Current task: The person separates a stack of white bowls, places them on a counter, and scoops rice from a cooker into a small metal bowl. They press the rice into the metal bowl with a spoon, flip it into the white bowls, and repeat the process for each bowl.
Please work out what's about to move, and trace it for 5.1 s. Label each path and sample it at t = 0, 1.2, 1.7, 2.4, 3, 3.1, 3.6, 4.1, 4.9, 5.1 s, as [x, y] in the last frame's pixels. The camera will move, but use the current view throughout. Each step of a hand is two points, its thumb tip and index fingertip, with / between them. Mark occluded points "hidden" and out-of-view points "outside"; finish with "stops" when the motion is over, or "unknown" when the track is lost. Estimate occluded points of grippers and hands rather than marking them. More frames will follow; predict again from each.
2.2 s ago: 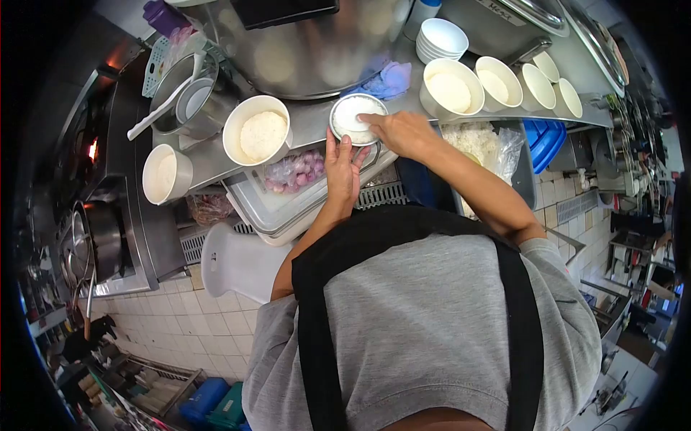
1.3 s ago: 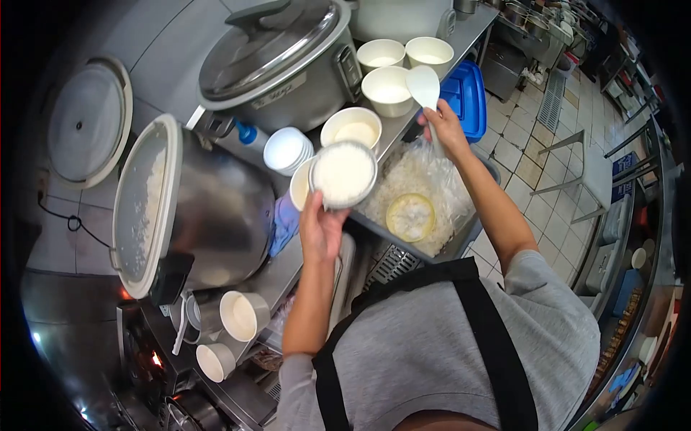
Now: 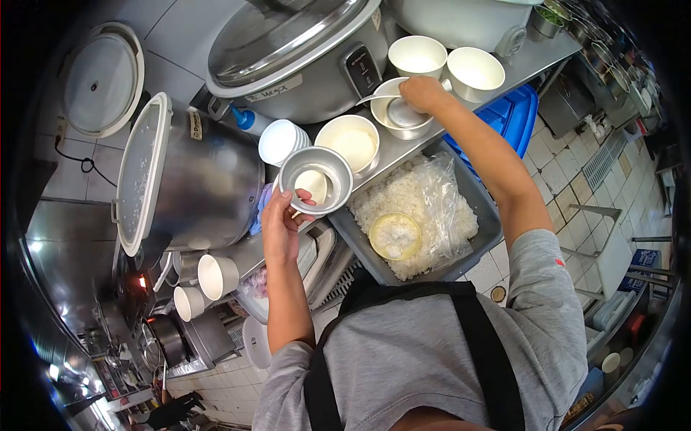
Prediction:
small metal bowl mold: [315, 181] [222, 252] [143, 274] [98, 208] [97, 211] [97, 211] [111, 195] [110, 203] [103, 208] [108, 202]
white plastic rice paddle: [383, 98] [265, 155] [110, 266] [139, 139] [134, 133] [158, 168] [111, 150] [103, 150] [123, 154] [106, 148]
round metal mold base disc: [406, 112] [197, 280] [123, 304] [96, 215] [95, 218] [95, 218] hidden hidden hidden hidden
left hand: [287, 193]/[296, 180] [202, 264]/[213, 240] [148, 292]/[135, 261] [93, 222]/[100, 213] [93, 224]/[96, 213] [93, 224]/[96, 213] [101, 203]/[107, 195] [97, 210]/[105, 200] [94, 218]/[97, 212] [98, 212]/[102, 206]
right hand: [411, 95]/[413, 95] [273, 192]/[277, 184] [137, 272]/[122, 258] [132, 126]/[134, 125] [154, 160]/[155, 157] [156, 165]/[157, 159] [109, 134]/[115, 132] [102, 137]/[103, 132] [121, 140]/[128, 136] [107, 131]/[109, 124]

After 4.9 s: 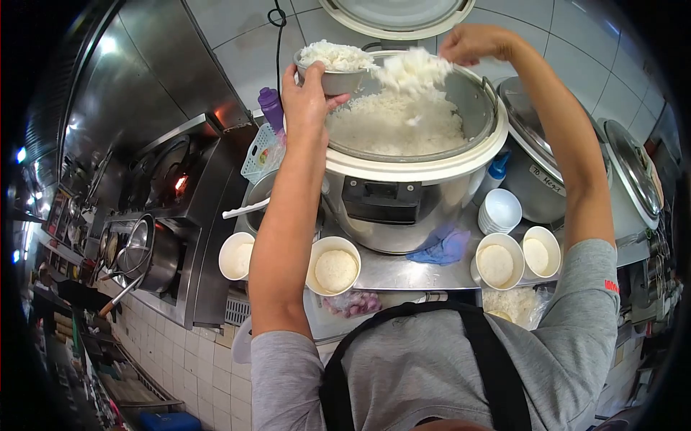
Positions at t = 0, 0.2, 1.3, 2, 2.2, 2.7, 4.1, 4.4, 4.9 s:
small metal bowl mold: [335, 72] [345, 76] [363, 76] [357, 70] [362, 78] [368, 83] [334, 141] [410, 273] [396, 229]
white plastic rice paddle: [419, 68] [397, 35] [376, 58] [375, 53] [381, 66] [379, 46] [487, 139] [514, 234] [481, 156]
left hand: [321, 64]/[301, 64] [330, 65]/[315, 68] [340, 67]/[344, 64] [338, 65]/[343, 66] [345, 67]/[350, 72] [334, 63]/[348, 73] [271, 159]/[301, 136] [361, 312]/[379, 281] [346, 285]/[362, 238]
right hand: [446, 60]/[451, 67] [433, 30]/[430, 27] [434, 80]/[391, 59] [405, 94]/[393, 61] [411, 92]/[384, 65] [441, 84]/[394, 62] [526, 177]/[492, 145] [521, 271]/[526, 255] [511, 199]/[490, 162]

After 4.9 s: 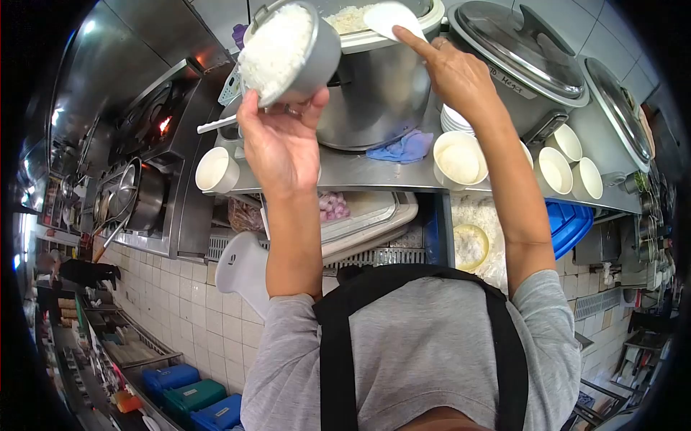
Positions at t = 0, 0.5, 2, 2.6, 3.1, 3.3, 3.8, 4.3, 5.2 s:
small metal bowl mold: [289, 54] [369, 184] [371, 173] [373, 171] [375, 187] [425, 215] [601, 171] [589, 184] [512, 193]
white plastic rice paddle: [393, 23] [389, 167] [368, 163] [370, 171] [429, 157] [574, 182] [608, 194] [603, 192] [587, 158]
left hand: [247, 93]/[268, 69] [356, 196]/[354, 182] [361, 189]/[349, 179] [362, 188]/[351, 179] [360, 201]/[359, 188] [405, 217]/[410, 208] [603, 168]/[592, 150] [587, 197]/[597, 174] [507, 196]/[497, 183]
right hand: [437, 61]/[400, 24] [413, 190]/[402, 165] [381, 174]/[374, 165] [384, 190]/[384, 182] [431, 179]/[441, 153] [565, 193]/[568, 191] [596, 195]/[599, 199] [592, 197]/[594, 196] [593, 177]/[592, 175]

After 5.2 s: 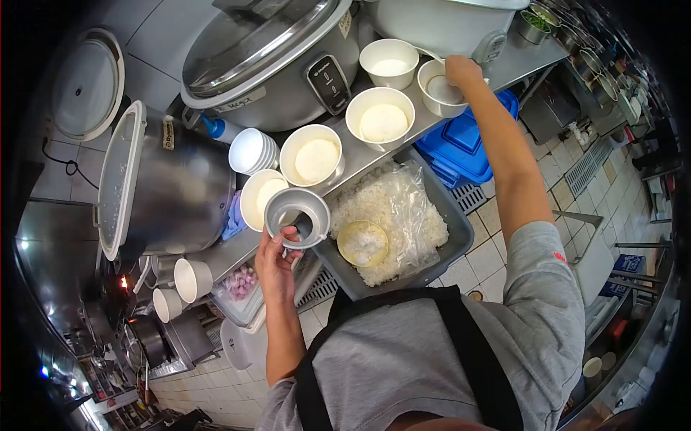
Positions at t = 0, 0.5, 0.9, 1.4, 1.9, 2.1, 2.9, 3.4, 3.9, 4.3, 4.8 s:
small metal bowl mold: [297, 218] [344, 210] [313, 228] [127, 300] [77, 210] [82, 207] [85, 204] [92, 205] [80, 213] [79, 215] [90, 204]
white plastic rice paddle: [430, 55] [412, 38] [316, 276] [199, 143] [106, 177] [129, 157] [119, 190] [83, 197] [134, 196] [124, 204] [81, 162]
round metal mold base disc: [444, 89] [433, 68] [255, 159] [121, 296] [78, 209] [83, 207] [87, 205] hidden hidden hidden hidden
left hand: [277, 237]/[277, 219] [318, 227]/[327, 218] [285, 239]/[306, 231] [117, 316]/[123, 300] [74, 224]/[81, 212] [78, 221]/[84, 210] [79, 215]/[82, 211] [81, 215]/[89, 203] [75, 224]/[78, 215] [75, 225]/[77, 217] [83, 214]/[88, 207]
right hand: [452, 69]/[452, 68] [446, 58]/[445, 49] [349, 249]/[316, 244] [222, 167]/[219, 136] [100, 165]/[103, 163] [122, 152]/[125, 149] [117, 187]/[123, 180] [88, 189]/[87, 188] [130, 188]/[132, 187] [127, 204]/[128, 195] [82, 156]/[88, 143]

